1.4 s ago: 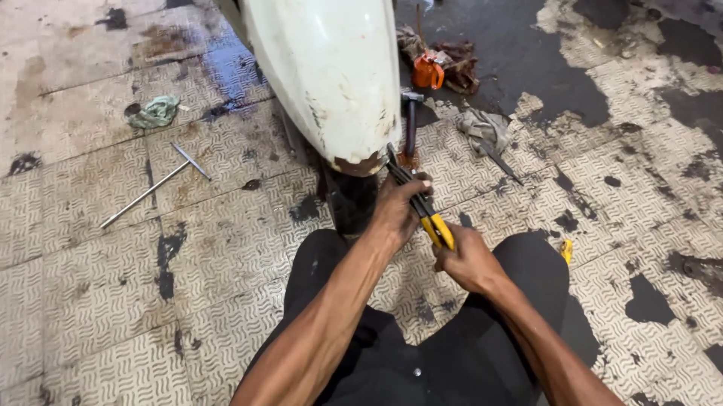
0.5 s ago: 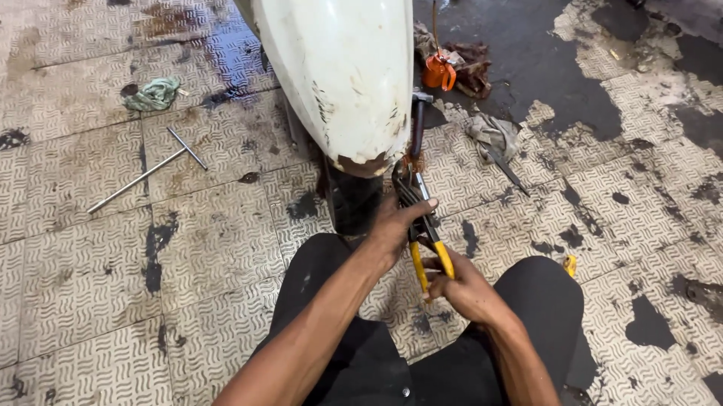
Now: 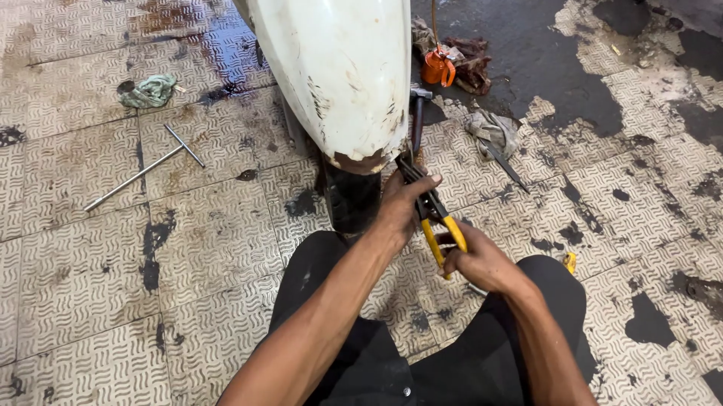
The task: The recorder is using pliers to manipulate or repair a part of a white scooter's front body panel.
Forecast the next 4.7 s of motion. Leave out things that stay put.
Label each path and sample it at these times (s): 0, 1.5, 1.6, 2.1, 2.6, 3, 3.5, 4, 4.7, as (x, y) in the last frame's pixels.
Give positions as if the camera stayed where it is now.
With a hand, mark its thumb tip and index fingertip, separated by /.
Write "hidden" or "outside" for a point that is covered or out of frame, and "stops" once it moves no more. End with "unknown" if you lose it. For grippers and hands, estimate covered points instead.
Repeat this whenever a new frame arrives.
yellow-handled pliers: (429, 208) (429, 215) (428, 219) (417, 236) (421, 231) (418, 230) (408, 243) (410, 244) (401, 245)
left hand: (437, 181)/(423, 174) (435, 192)/(424, 179) (434, 195)/(421, 180) (428, 210)/(422, 202) (427, 210)/(418, 205) (424, 212)/(417, 205) (419, 215)/(408, 201) (415, 218)/(412, 202) (410, 216)/(406, 205)
right hand: (459, 263)/(439, 234) (437, 259)/(436, 244) (439, 260)/(439, 250) (433, 287)/(417, 255) (430, 280)/(423, 260) (430, 279)/(418, 264) (423, 301)/(410, 250) (416, 299)/(410, 265) (407, 310)/(401, 257)

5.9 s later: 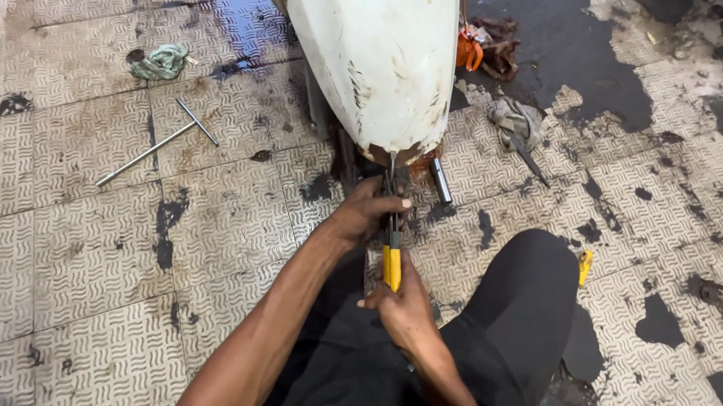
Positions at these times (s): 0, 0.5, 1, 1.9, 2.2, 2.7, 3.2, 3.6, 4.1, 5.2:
yellow-handled pliers: (392, 231) (391, 234) (369, 229) (364, 222) (347, 217) (326, 215) (302, 195) (296, 198) (291, 199) (291, 191)
left hand: (408, 209)/(399, 192) (408, 224)/(404, 203) (392, 199)/(388, 189) (387, 193)/(386, 184) (368, 184)/(369, 178) (360, 180)/(363, 179) (336, 151)/(359, 172) (327, 133)/(341, 161) (330, 131)/(341, 163) (335, 131)/(334, 166)
right hand: (369, 300)/(388, 243) (383, 291)/(381, 266) (351, 291)/(376, 231) (330, 278)/(364, 226) (319, 269)/(357, 215) (276, 265)/(304, 235) (241, 235)/(290, 211) (239, 229)/(286, 209) (229, 215)/(289, 195) (235, 209)/(281, 200)

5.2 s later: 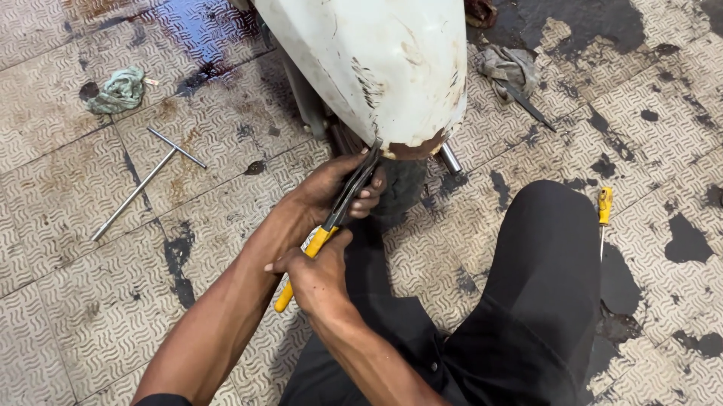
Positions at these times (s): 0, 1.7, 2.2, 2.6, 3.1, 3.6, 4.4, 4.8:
yellow-handled pliers: (332, 222) (436, 302) (468, 279) (499, 257) (484, 247) (490, 245) (491, 226) (496, 207)
left hand: (365, 146)/(372, 184) (447, 154)/(451, 157) (458, 199)/(457, 190) (501, 264)/(504, 267) (429, 157)/(451, 155) (433, 151)/(437, 135) (424, 145)/(447, 132) (420, 144)/(446, 140)
right hand: (280, 257)/(320, 230) (433, 333)/(406, 322) unknown

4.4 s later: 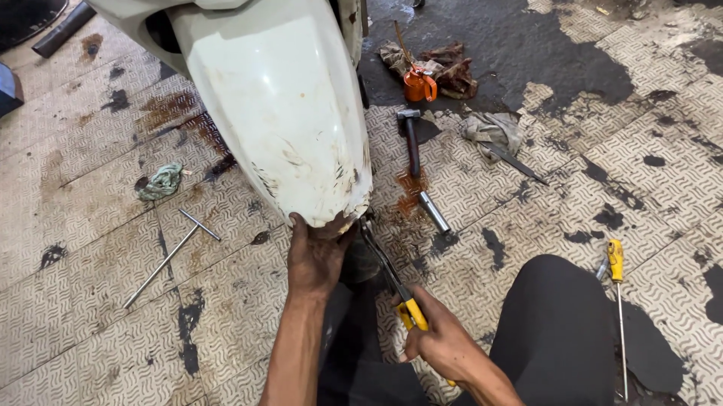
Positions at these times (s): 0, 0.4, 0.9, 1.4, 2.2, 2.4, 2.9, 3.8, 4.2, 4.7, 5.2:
yellow-handled pliers: (399, 286) (397, 268) (391, 265) (384, 261) (381, 260) (383, 254) (386, 256) (383, 258) (382, 270) stops
left hand: (292, 216)/(330, 201) (291, 215)/(330, 208) (288, 212)/(326, 192) (284, 209)/(317, 185) (376, 211)/(375, 213) (374, 201)/(376, 207) (369, 201)/(372, 205) (373, 205)/(374, 209) (371, 217)/(373, 218) (369, 225)/(368, 211) (364, 213)/(361, 213)
right hand: (410, 351)/(401, 291) (411, 327)/(405, 271) (407, 321)/(401, 269) (400, 314)/(401, 271) (397, 303)/(395, 279) (401, 304)/(396, 268) (403, 304)/(398, 254) (406, 297)/(401, 264) (392, 305)/(397, 274) (393, 319)/(395, 266) (392, 308)/(390, 264)

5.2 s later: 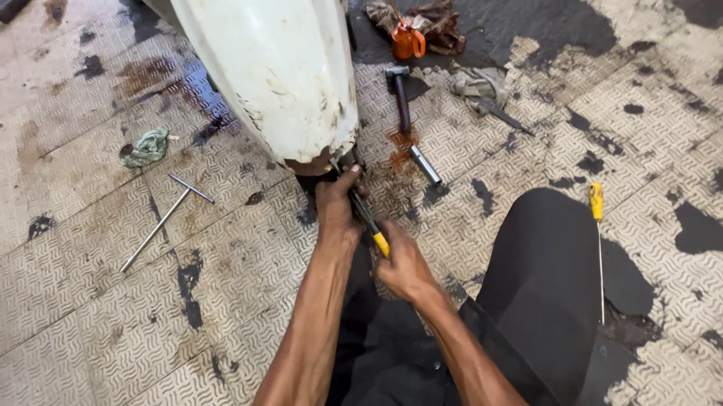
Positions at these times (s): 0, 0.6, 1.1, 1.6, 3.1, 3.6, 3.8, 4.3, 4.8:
yellow-handled pliers: (369, 222) (372, 217) (372, 220) (371, 215) (370, 220) (369, 242) (375, 233) (374, 227) (365, 243)
left hand: (355, 166)/(352, 167) (359, 169)/(354, 164) (360, 164)/(356, 164) (354, 158)/(350, 165) (357, 170)/(354, 165) (351, 175)/(358, 178) (359, 182)/(361, 175) (353, 179)/(356, 170) (351, 198)/(343, 180)
right hand: (385, 260)/(382, 219) (386, 264)/(377, 217) (389, 261)/(378, 217) (389, 255)/(380, 217) (380, 261)/(377, 210) (377, 288)/(370, 231) (385, 280)/(386, 225) (390, 274)/(382, 218) (378, 286)/(372, 232)

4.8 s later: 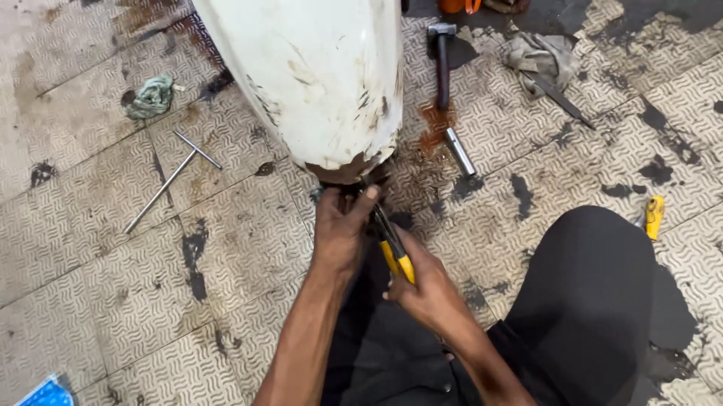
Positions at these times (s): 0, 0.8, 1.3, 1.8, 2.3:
yellow-handled pliers: (389, 239) (393, 248) (408, 263) (405, 244) (406, 241)
left hand: (378, 188)/(369, 162) (374, 190)/(377, 179) (369, 167)/(370, 156) (358, 186)/(360, 176) (356, 181)/(357, 176)
right hand: (397, 286)/(397, 223) (393, 306)/(400, 249) (409, 318)/(417, 264) (410, 307)/(422, 242) (415, 297)/(416, 228)

